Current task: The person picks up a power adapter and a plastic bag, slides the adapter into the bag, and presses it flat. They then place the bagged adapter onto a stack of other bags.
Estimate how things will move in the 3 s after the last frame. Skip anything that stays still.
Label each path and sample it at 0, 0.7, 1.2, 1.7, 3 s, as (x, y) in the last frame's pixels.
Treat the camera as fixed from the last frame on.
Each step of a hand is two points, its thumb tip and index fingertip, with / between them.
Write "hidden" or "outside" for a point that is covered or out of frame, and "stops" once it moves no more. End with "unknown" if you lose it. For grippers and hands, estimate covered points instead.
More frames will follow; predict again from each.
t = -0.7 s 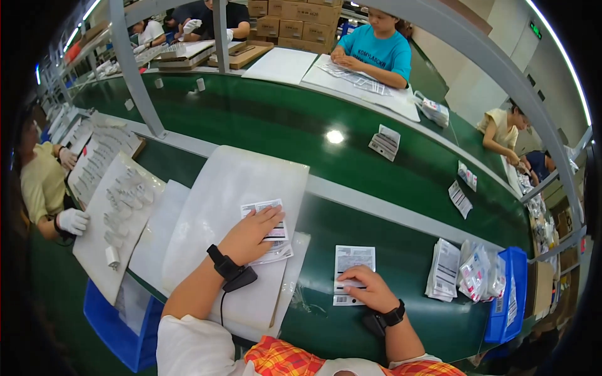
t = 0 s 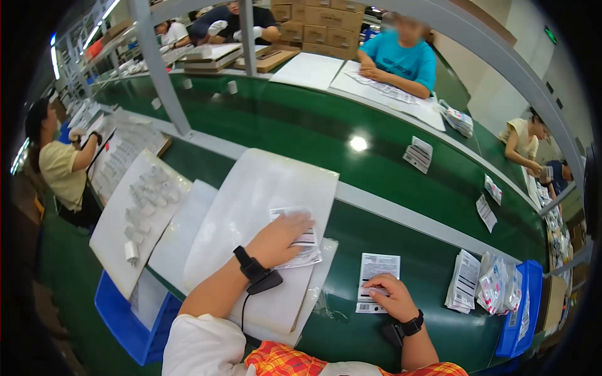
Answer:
left hand: (297, 248)/(311, 223) (298, 246)/(306, 236) (287, 240)/(301, 224) (282, 234)/(300, 213) (298, 239)/(313, 216)

